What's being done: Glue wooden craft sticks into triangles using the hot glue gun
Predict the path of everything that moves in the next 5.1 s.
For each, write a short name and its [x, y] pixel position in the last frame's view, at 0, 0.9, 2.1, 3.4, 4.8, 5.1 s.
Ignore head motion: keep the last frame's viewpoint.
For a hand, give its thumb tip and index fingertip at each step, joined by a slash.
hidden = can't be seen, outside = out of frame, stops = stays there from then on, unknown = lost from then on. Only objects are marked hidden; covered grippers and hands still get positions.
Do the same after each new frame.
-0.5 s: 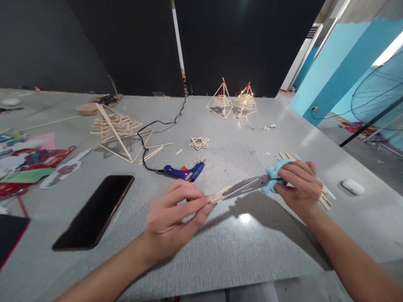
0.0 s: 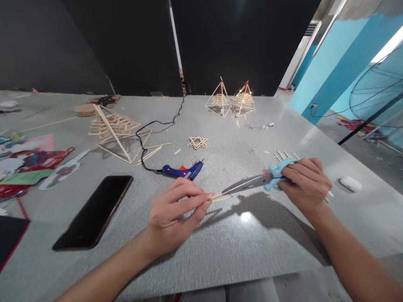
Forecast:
wooden stick triangle: [217, 198] [219, 230] [216, 235] [216, 233] [220, 198] [219, 203]
light blue-handled scissors: [264, 179] [255, 185] [252, 190] [259, 188] [261, 187] [262, 186]
left hand: [206, 200]/[215, 203] [212, 209]/[222, 216] [214, 210]/[222, 219] [215, 213]/[222, 221] [214, 211]/[220, 214] [215, 211]/[220, 216]
right hand: [274, 170]/[278, 177] [263, 183]/[261, 181] [262, 186]/[263, 191] [272, 179]/[273, 186] [265, 175]/[274, 186] [267, 175]/[272, 185]

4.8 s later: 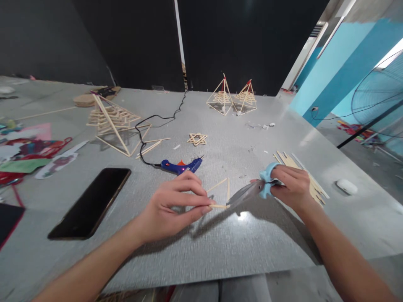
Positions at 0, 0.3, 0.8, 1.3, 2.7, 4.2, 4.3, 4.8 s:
wooden stick triangle: [217, 195] [216, 199] [216, 201] [217, 216] [214, 201] [213, 196] stops
left hand: [211, 207]/[217, 210] [212, 207]/[216, 212] [211, 208]/[217, 211] [210, 204]/[216, 210] [206, 200]/[212, 205] [205, 197]/[212, 203] stops
right hand: [263, 174]/[271, 185] [265, 174]/[270, 184] [262, 173]/[273, 183] [273, 176]/[272, 179] [260, 186]/[266, 190] [259, 186]/[263, 189] [258, 186]/[263, 190] [264, 181]/[268, 189]

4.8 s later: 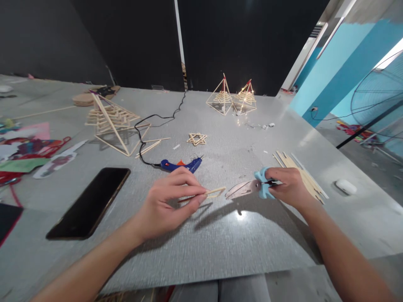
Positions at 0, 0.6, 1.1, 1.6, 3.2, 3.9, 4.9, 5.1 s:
wooden stick triangle: [212, 194] [212, 190] [211, 189] [211, 189] [206, 185] [208, 191] [201, 195] [202, 195]
light blue-handled scissors: [255, 185] [258, 181] [256, 175] [256, 178] [260, 169] [259, 166] [249, 172] [250, 172]
left hand: [205, 195]/[212, 200] [206, 196]/[212, 200] [206, 196]/[213, 201] [206, 196]/[212, 200] [196, 181]/[201, 189] [199, 177]/[201, 180] stops
right hand: [264, 181]/[268, 189] [271, 178]/[272, 185] [266, 176]/[267, 180] [270, 177]/[269, 182] [270, 172]/[269, 174] [265, 170]/[268, 169] [263, 178]/[258, 176] [263, 177]/[260, 175]

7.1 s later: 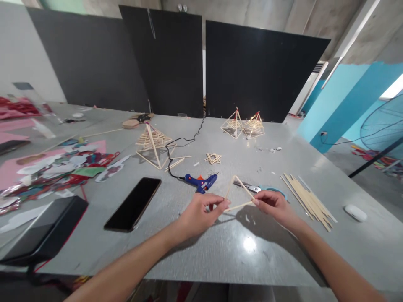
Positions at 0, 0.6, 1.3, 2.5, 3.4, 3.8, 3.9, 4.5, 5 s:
wooden stick triangle: [237, 196] [240, 187] [244, 184] [238, 174] [185, 168] [182, 167] [185, 168] [203, 199] [203, 210]
blue hot glue gun: [203, 183] [203, 183] [203, 184] [232, 193] [231, 189] [238, 167] [252, 148] [256, 165] [240, 184]
left hand: [228, 201]/[230, 211] [216, 197]/[224, 197] [184, 185]/[195, 179] [215, 186]/[222, 187] [178, 168]/[189, 173] [173, 167]/[187, 172] [175, 168]/[188, 173] [199, 197]/[198, 205] [195, 204]/[195, 213]
right hand: [252, 201]/[253, 205] [258, 197]/[256, 201] [263, 194]/[259, 198] [263, 195]/[256, 197] [216, 192]/[221, 195] [221, 170]/[225, 168] [233, 157]/[237, 156] [246, 173]/[248, 176] [240, 196]/[242, 197]

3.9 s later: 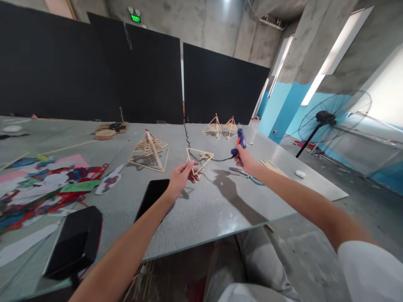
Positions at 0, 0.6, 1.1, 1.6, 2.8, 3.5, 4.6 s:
wooden stick triangle: [199, 160] [215, 182] [219, 188] [213, 178] stops
blue hot glue gun: [241, 141] [245, 152] [236, 165] [240, 166] [235, 172] stops
left hand: [196, 160]/[199, 166] [214, 179]/[211, 188] [213, 184]/[214, 191] [211, 182]/[215, 183] stops
right hand: [229, 149]/[230, 149] [238, 160]/[240, 162] [238, 175]/[240, 176] [238, 175]/[239, 177] [237, 180]/[234, 174] stops

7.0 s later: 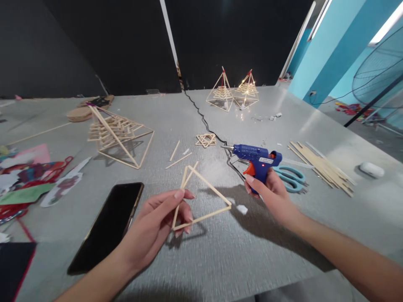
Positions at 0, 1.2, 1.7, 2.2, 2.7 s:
wooden stick triangle: [198, 201] [209, 197] [208, 196] stops
blue hot glue gun: [256, 159] [266, 200] [265, 205] stops
left hand: [188, 192]/[192, 201] [208, 213]/[211, 227] [208, 215]/[213, 220] [206, 213]/[211, 221] [205, 212]/[210, 221]
right hand: [245, 174]/[250, 177] [246, 196]/[252, 191] [247, 206]/[250, 198] stops

